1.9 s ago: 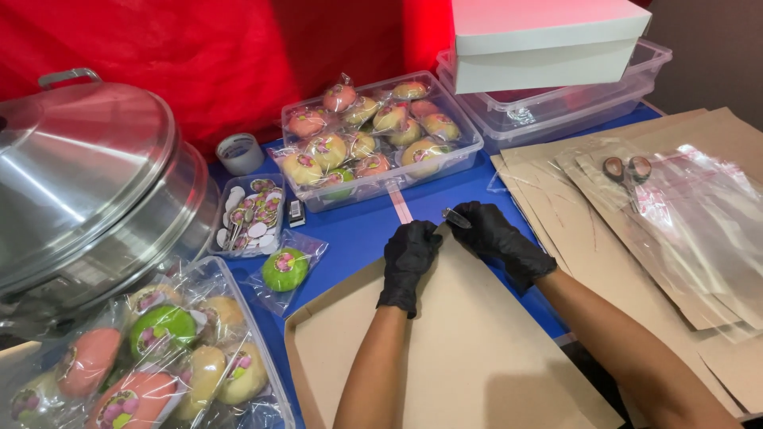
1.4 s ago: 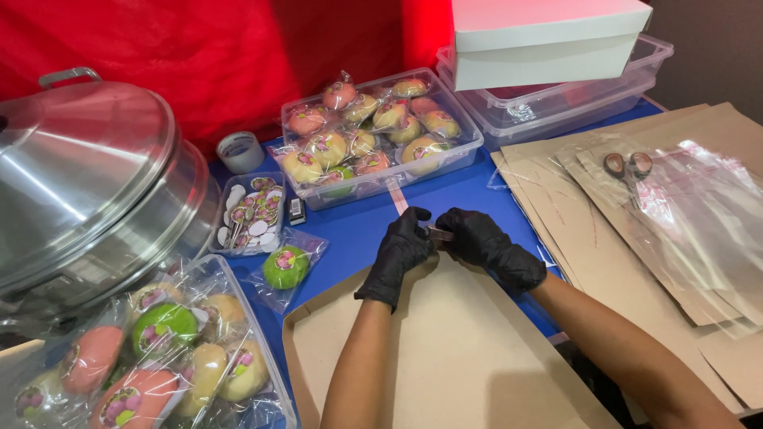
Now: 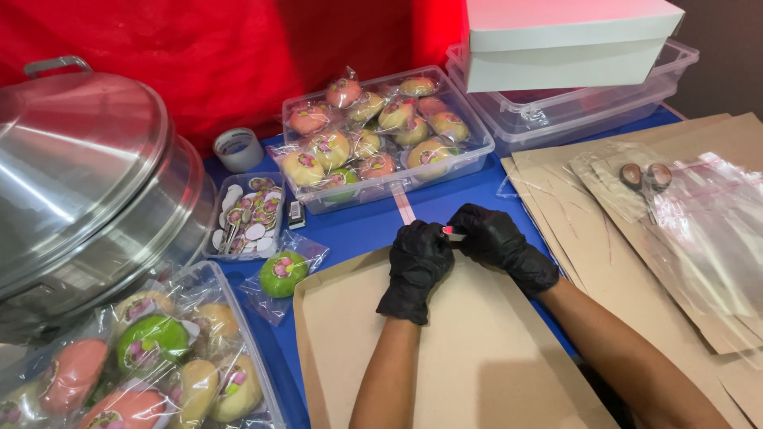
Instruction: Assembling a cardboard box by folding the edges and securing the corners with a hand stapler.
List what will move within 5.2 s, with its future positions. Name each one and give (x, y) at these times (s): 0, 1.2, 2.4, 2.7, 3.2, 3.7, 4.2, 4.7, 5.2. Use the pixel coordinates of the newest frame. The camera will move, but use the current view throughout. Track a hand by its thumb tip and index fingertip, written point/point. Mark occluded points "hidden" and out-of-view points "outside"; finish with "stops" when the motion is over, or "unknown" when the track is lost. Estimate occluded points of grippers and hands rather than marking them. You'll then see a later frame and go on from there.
small metal hand stapler: (453, 234) (484, 204) (469, 215) (470, 213) (472, 211) (472, 210) (472, 209) (471, 209) (514, 185)
left hand: (443, 234)/(439, 235) (447, 235)/(446, 228) (450, 236)/(446, 229) (464, 254)/(454, 217) (470, 244)/(458, 219) (468, 240)/(455, 219) (466, 241)/(457, 216) (454, 239)/(451, 207) (459, 230)/(458, 216)
right hand: (456, 244)/(448, 227) (468, 205)/(467, 193) (461, 228)/(457, 217) (457, 227)/(457, 220) (468, 223)/(465, 217) (463, 227)/(463, 225) (464, 227)/(461, 220) (460, 226)/(460, 218) (508, 166)/(499, 175)

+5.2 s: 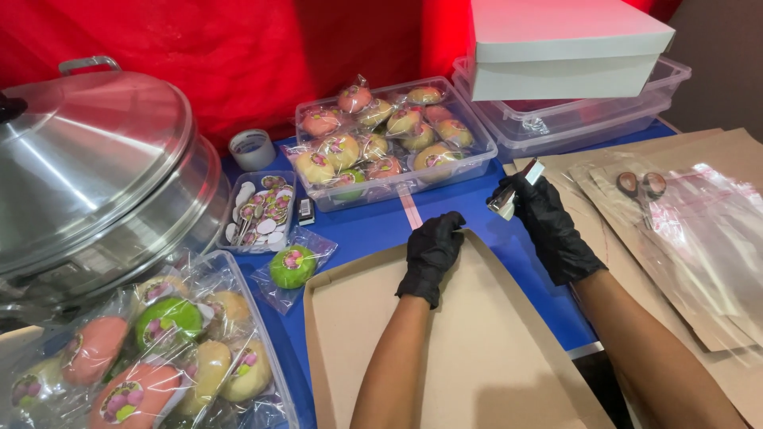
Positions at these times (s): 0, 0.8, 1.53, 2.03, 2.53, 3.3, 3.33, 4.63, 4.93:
brown cardboard box tray: (445, 355) (447, 345) (437, 379) (441, 380) (446, 377) (463, 316) (462, 317) (489, 304) (483, 310)
small metal hand stapler: (515, 191) (544, 205) (446, 244) (457, 253) (480, 243) (419, 170) (412, 172) (415, 301) (409, 301)
left hand: (462, 234)/(461, 221) (327, 213)/(317, 215) (433, 244)/(437, 235) (429, 250)/(439, 236) (431, 240)/(439, 233) (380, 188)/(385, 177) (362, 187)/(370, 176) (420, 272)/(402, 257) (396, 260)/(382, 243)
right hand: (509, 172)/(500, 181) (525, 212)/(529, 215) (438, 258)/(445, 239) (448, 272)/(454, 252) (451, 268)/(462, 256) (418, 194)/(424, 174) (410, 198)/(416, 177) (415, 286)/(411, 290) (399, 295)/(400, 289)

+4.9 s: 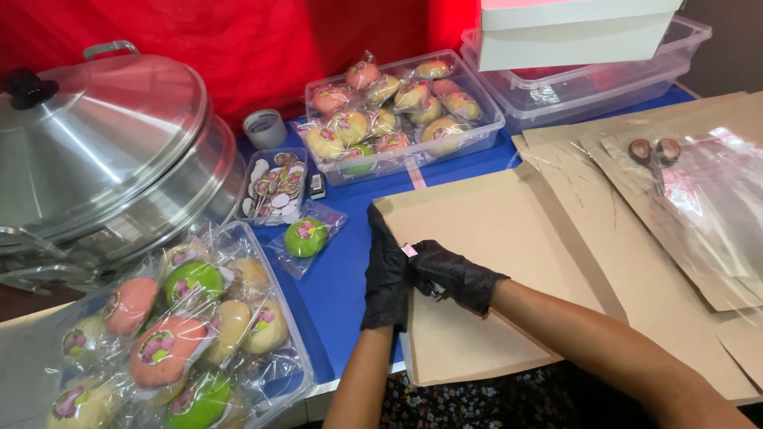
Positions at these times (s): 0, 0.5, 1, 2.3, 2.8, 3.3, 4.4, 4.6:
brown cardboard box tray: (495, 274) (505, 276) (496, 273) (504, 289) (508, 293) (510, 295) (501, 284) (499, 283)
small metal hand stapler: (422, 267) (433, 265) (418, 239) (413, 200) (410, 201) (414, 204) (456, 201) (432, 196)
left hand: (409, 226)/(395, 211) (411, 213)/(399, 191) (388, 189)/(388, 180) (400, 200)/(396, 198) (400, 199)/(397, 198) (394, 207)/(388, 202) (390, 206)/(388, 210) (388, 207)/(387, 210)
right hand: (412, 260)/(413, 257) (421, 257)/(425, 264) (406, 238)/(408, 231) (401, 201)/(399, 195) (399, 203)/(403, 204) (399, 209)/(400, 208) (423, 208)/(431, 209) (417, 196)/(419, 198)

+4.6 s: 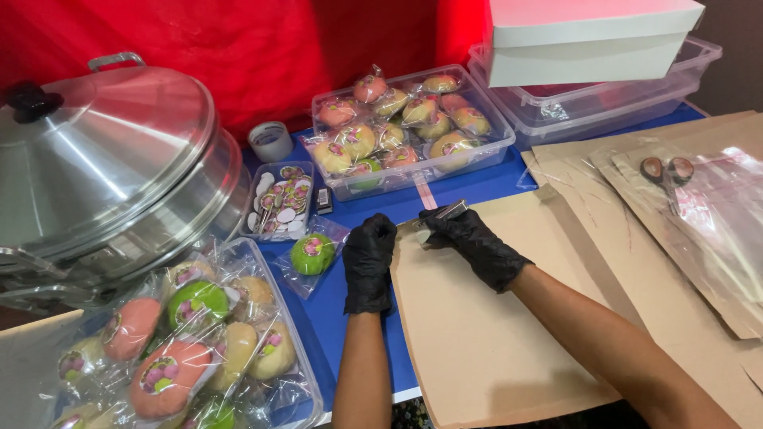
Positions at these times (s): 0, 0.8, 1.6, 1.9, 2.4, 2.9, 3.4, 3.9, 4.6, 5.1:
small metal hand stapler: (439, 219) (424, 210) (416, 209) (416, 209) (416, 208) (417, 209) (422, 208) (443, 195) (410, 219) (405, 222)
left hand: (393, 228)/(391, 231) (393, 227)/(393, 230) (398, 228)/(394, 226) (398, 231)/(393, 219) (410, 235)/(404, 218) (396, 224)/(397, 221) (394, 220)/(396, 216) (397, 223)/(397, 211) (393, 222)/(386, 211) (393, 226)/(384, 215)
right hand: (423, 219)/(424, 220) (407, 230)/(405, 220) (409, 223)/(402, 212) (405, 229)/(403, 221) (404, 232)/(407, 226) (410, 234)/(405, 226) (395, 227)/(408, 214) (427, 182)/(421, 182) (399, 234)/(409, 215) (396, 233)/(404, 215)

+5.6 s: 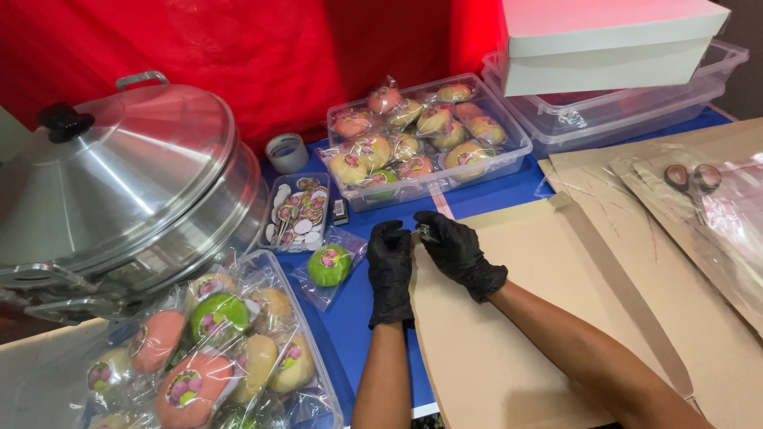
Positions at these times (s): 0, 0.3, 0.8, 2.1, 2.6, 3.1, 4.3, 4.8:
small metal hand stapler: (426, 234) (425, 230) (418, 236) (425, 214) stops
right hand: (419, 236)/(419, 219) (417, 233)/(419, 219) (408, 238)/(411, 226) (405, 202)/(405, 223) (407, 199)/(412, 226) (407, 201)/(420, 226) stops

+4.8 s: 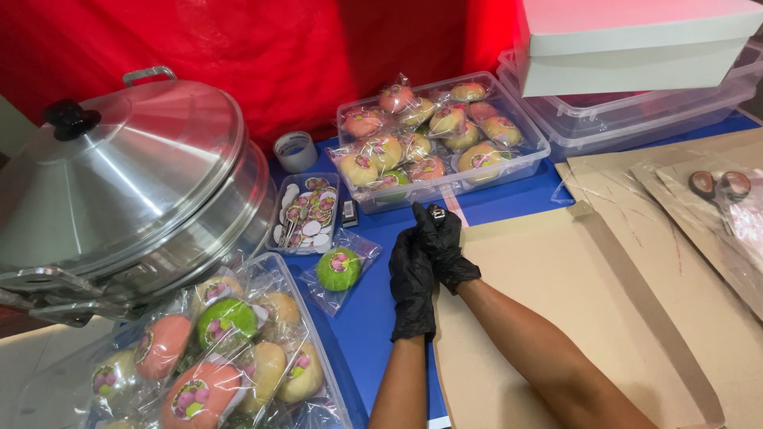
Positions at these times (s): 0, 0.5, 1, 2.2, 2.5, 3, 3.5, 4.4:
brown cardboard box tray: (563, 331) (560, 332) (537, 330) (526, 335) (511, 345) (510, 342) (503, 345) (491, 346)
small metal hand stapler: (438, 216) (442, 216) (589, 174) (553, 211) (540, 216) (537, 215) (531, 217) (534, 227)
left hand: (424, 240)/(415, 224) (417, 240)/(400, 208) (411, 245)/(412, 232) (407, 250)/(412, 236) (394, 247)/(397, 236) (407, 254)/(417, 240) (430, 252)/(435, 241) (517, 233)/(507, 235)
right hand: (413, 205)/(424, 232) (413, 202)/(418, 227) (562, 191)/(573, 187) (548, 223)/(540, 202) (535, 230)/(533, 207) (530, 232)/(527, 212) (520, 233)/(518, 214) (515, 219)/(516, 219)

